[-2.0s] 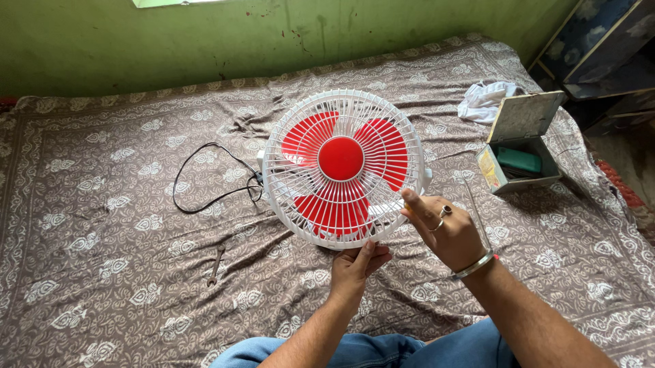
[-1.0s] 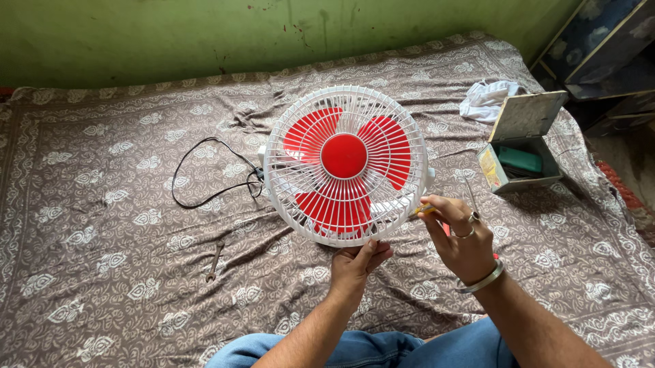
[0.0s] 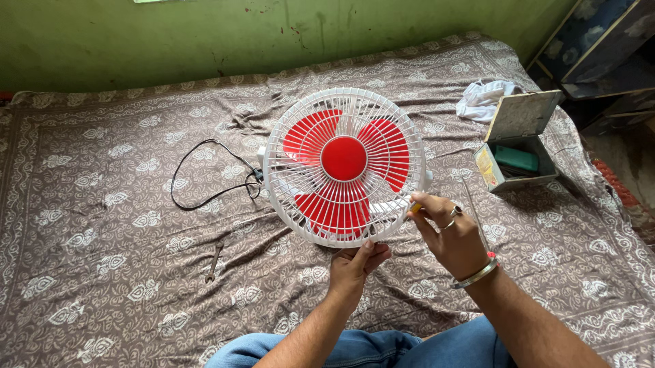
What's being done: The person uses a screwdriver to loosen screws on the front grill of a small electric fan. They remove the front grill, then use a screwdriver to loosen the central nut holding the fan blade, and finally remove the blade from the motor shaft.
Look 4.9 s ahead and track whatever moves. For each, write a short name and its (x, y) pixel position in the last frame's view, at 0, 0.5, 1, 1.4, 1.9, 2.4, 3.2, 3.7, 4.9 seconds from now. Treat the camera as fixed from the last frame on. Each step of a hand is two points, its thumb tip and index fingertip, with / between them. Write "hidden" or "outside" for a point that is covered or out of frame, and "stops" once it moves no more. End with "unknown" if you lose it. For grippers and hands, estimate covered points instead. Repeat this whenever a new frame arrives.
yellow screwdriver: (416, 208) (433, 212) (446, 204) (434, 211) (420, 210) (417, 210) (412, 210) (430, 205) (430, 221)
white front fan grill with red cap: (344, 159) (337, 159) (335, 154) (336, 154) (337, 155) (337, 154) (339, 156) (335, 153) (330, 151)
left hand: (367, 241)/(377, 241) (364, 240)/(373, 239) (363, 237)/(373, 236) (363, 237)/(374, 236) (365, 238)/(375, 237) (364, 238)/(374, 237) (365, 238)/(376, 238) (364, 237)/(373, 235) (354, 231)/(284, 235)
right hand: (410, 217)/(417, 195) (430, 219)/(446, 201) (446, 212)/(460, 193) (434, 219)/(447, 201) (420, 218)/(426, 196) (419, 216)/(423, 197) (409, 218)/(412, 196) (430, 215)/(446, 195) (431, 229)/(454, 217)

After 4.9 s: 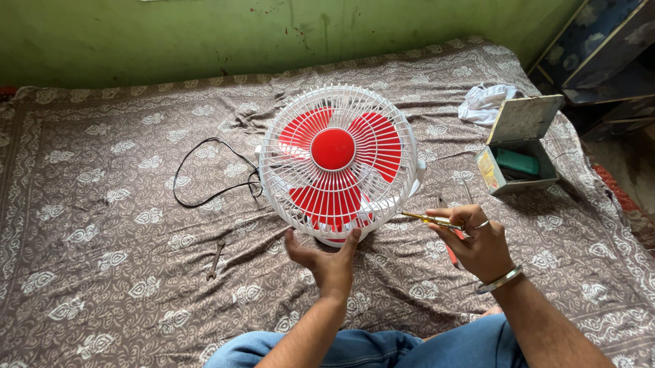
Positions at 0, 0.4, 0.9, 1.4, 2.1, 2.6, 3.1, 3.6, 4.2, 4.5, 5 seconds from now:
yellow screwdriver: (432, 220) (431, 219) (429, 222) (410, 212) (411, 218) (411, 222) (422, 220) (409, 234) (398, 250) (393, 258) (383, 264)
white front fan grill with red cap: (333, 149) (333, 150) (332, 149) (336, 153) (330, 152) (318, 148) (332, 149) (335, 152) stops
left hand: (356, 229)/(286, 232) (369, 223)/(349, 199) (363, 217)/(347, 198) (364, 218)/(349, 204) (356, 217)/(344, 203) (344, 212)/(332, 196) (365, 221)/(346, 201) (301, 212)/(268, 208) (302, 214)/(271, 208) (304, 214)/(273, 209) (302, 211)/(280, 202)
right hand: (433, 228)/(456, 216) (431, 227)/(454, 216) (428, 230)/(448, 219) (406, 221)/(419, 205) (408, 226)/(422, 215) (412, 230)/(433, 226) (422, 229)/(422, 213) (405, 242)/(404, 218) (389, 257)/(387, 230) (383, 260)/(383, 233) (371, 267)/(372, 242)

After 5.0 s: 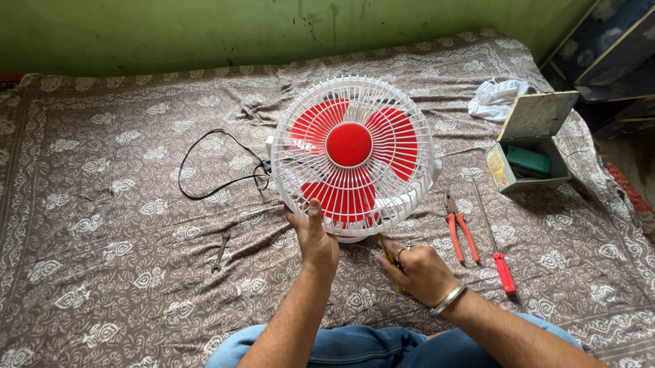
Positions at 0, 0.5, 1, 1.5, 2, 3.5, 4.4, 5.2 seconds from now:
yellow screwdriver: (392, 261) (388, 262) (389, 253) (386, 258) (396, 257) (400, 239) (400, 235) (471, 204)
white front fan grill with red cap: (349, 145) (349, 145) (349, 147) (348, 148) (349, 146) (370, 134) (363, 137) (356, 148)
white table fan with red blades: (352, 158) (353, 159) (354, 159) (353, 158) (353, 158) (364, 150) (360, 152) (356, 160)
left hand: (313, 205)/(289, 196) (316, 208)/(287, 203) (299, 217)/(316, 199) (304, 219)/(316, 202) (304, 218)/(319, 201) (350, 221)/(313, 192) (349, 230)/(310, 201) (308, 224)/(304, 209)
right hand: (380, 263)/(381, 238) (376, 263)/(377, 236) (384, 259)/(388, 254) (377, 258)/(379, 254) (389, 254)/(391, 265) (400, 245)/(388, 236) (408, 244)/(414, 231) (479, 210)/(486, 201)

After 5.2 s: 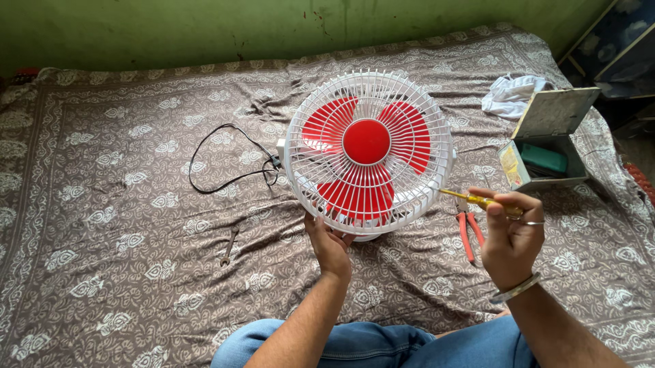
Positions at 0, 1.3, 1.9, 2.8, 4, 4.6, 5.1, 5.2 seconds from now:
white front fan grill with red cap: (366, 142) (368, 144) (366, 144) (371, 149) (380, 144) (394, 149) (402, 161) (402, 161)
left hand: (316, 218)/(312, 203) (325, 206)/(288, 178) (324, 201)/(286, 177) (317, 201)/(276, 188) (340, 206)/(303, 181) (347, 210)/(301, 178) (340, 213)/(292, 175) (340, 213)/(282, 176)
right hand: (491, 207)/(499, 199) (427, 213)/(448, 174) (425, 214)/(446, 168) (452, 197)/(452, 191) (447, 201)/(462, 170) (462, 203)/(489, 165) (483, 209)/(476, 185) (482, 211)/(484, 178)

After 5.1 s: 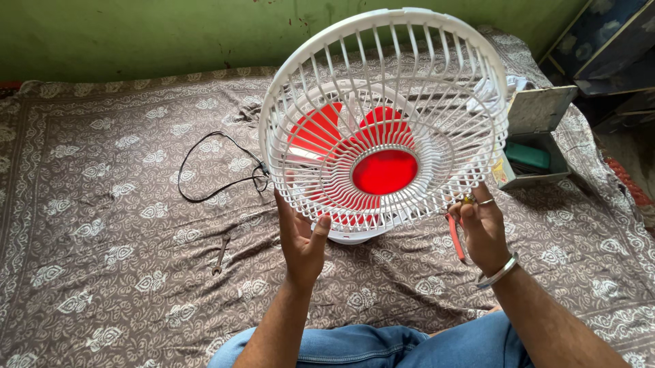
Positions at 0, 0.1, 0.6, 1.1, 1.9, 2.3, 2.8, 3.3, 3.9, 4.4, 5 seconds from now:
yellow screwdriver: (468, 200) (468, 202) (470, 200) (464, 204) (453, 205) (451, 207) (429, 212) (433, 208) stops
white front fan grill with red cap: (385, 164) (385, 164) (249, 118) (209, 166) (205, 189) (209, 181) stops
left hand: (327, 217)/(278, 182) (326, 217)/(269, 182) (245, 198)/(186, 198) (213, 209)/(185, 208) (206, 240)/(172, 239) (211, 220)/(196, 227) (287, 192)/(289, 197) (308, 205)/(309, 218) (285, 194)/(252, 187) (286, 194)/(269, 185) (286, 194)/(266, 186)
right hand: (468, 207)/(461, 183) (467, 209)/(469, 177) (461, 207)/(471, 159) (450, 212)/(462, 164) (429, 210)/(443, 170) (426, 208)/(440, 176) (408, 214)/(414, 212) (434, 198)/(429, 191) (422, 208)/(424, 209) (422, 211)/(420, 210) (421, 210)/(423, 215)

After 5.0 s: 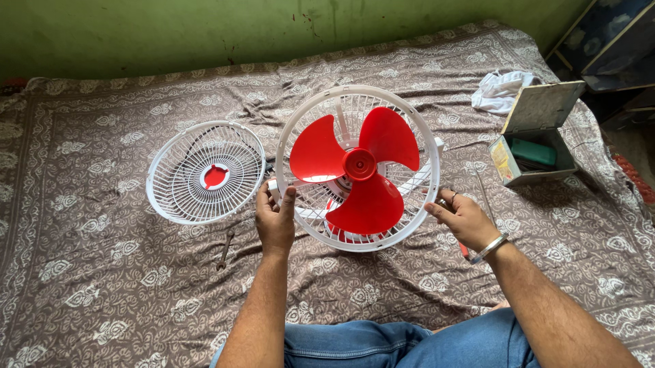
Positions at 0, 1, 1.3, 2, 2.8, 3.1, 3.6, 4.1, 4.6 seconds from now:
yellow screwdriver: (442, 202) (436, 206) (433, 206) (442, 193) (452, 177) stops
white table fan with red blades: (358, 168) (359, 169) (360, 169) (362, 170) (362, 167) (362, 166) (362, 168) (364, 174) (363, 181)
left hand: (291, 190)/(270, 182) (299, 193)/(274, 181) (304, 199)/(277, 182) (309, 201)/(280, 184) (303, 218)/(276, 173) (302, 218)/(278, 173) (300, 215)/(275, 176) (297, 209)/(274, 180) (295, 211)/(274, 195)
right hand: (427, 206)/(429, 210) (422, 209)/(423, 212) (418, 208)/(422, 211) (412, 199)/(416, 203) (420, 192)/(442, 164) (426, 183)/(452, 143) (426, 180)/(441, 144) (425, 179)/(438, 156) (426, 183)/(444, 157)

